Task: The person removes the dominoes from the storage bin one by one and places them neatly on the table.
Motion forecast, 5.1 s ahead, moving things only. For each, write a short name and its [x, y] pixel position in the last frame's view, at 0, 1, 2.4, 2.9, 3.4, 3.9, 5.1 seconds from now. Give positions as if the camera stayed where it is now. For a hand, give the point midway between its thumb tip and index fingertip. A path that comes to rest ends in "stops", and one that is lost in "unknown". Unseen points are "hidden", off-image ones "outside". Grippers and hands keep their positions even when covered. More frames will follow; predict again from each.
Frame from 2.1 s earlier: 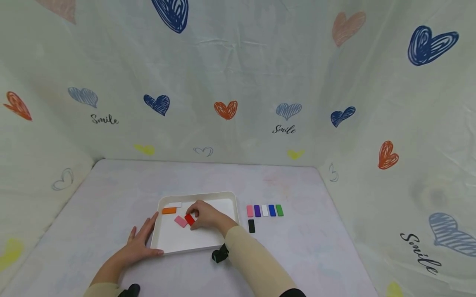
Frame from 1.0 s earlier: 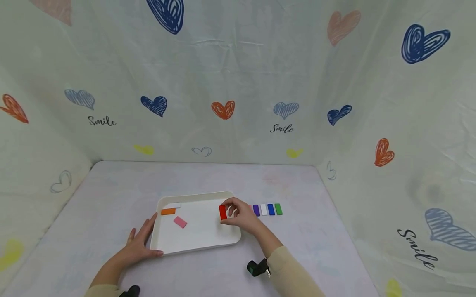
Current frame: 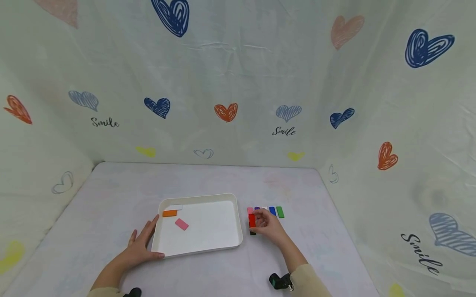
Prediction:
red domino: [252, 220] [262, 227] stops
right hand: [248, 223] [258, 230] [256, 231] [256, 231] [252, 226] [225, 219] [181, 226]

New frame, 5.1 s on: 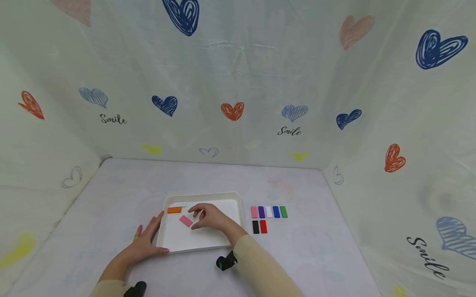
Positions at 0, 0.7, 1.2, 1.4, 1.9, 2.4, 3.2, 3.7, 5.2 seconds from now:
pink domino: [186, 221] [186, 221] [186, 221] [187, 221] [187, 221] [192, 215] [213, 211] [231, 209] [269, 224]
right hand: [185, 223] [181, 225] [181, 225] [181, 226] [182, 225] [186, 219] [208, 214] [227, 211] [266, 226]

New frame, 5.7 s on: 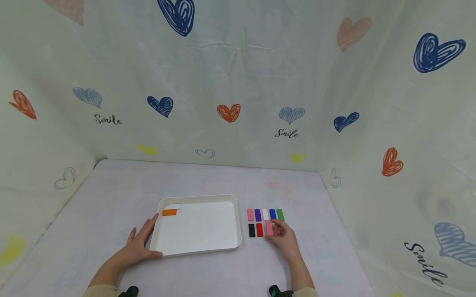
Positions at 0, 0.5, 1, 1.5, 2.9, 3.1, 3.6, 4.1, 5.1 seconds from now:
right hand: [267, 230] [265, 231] [265, 232] [265, 231] [265, 231] [265, 228] [242, 225] [213, 223] [176, 219]

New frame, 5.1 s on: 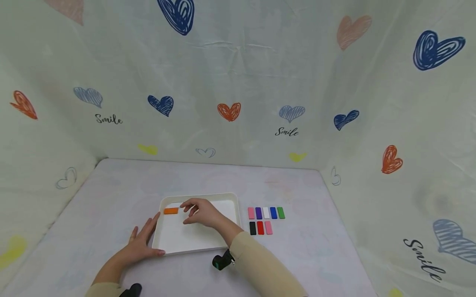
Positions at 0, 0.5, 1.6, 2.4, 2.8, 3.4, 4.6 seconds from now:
orange domino: [171, 210] [171, 210] [171, 212] [170, 217] [172, 221] [176, 221] [217, 214]
right hand: [178, 217] [169, 218] [166, 218] [164, 220] [166, 224] [171, 224] [213, 216]

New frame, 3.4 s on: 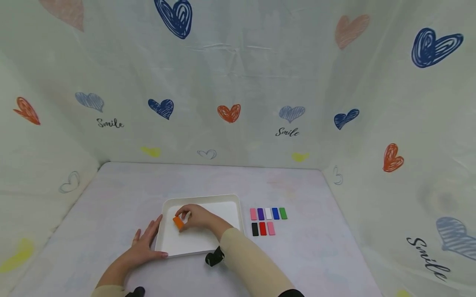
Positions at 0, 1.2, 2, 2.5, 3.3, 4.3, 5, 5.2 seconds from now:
orange domino: [178, 223] [220, 215] [257, 217] [272, 221] [278, 227] stops
right hand: [173, 226] [215, 217] [253, 220] [269, 224] [275, 228] [276, 230] [277, 228] [274, 227]

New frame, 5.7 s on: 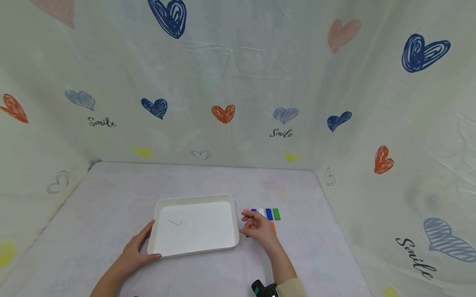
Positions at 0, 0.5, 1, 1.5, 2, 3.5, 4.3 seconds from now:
white domino: [176, 220] [176, 220] [176, 220] [176, 220] [176, 220] [177, 224] [186, 224]
right hand: [239, 225] [207, 221] [186, 223] [177, 222] [174, 221] [172, 229] [183, 229]

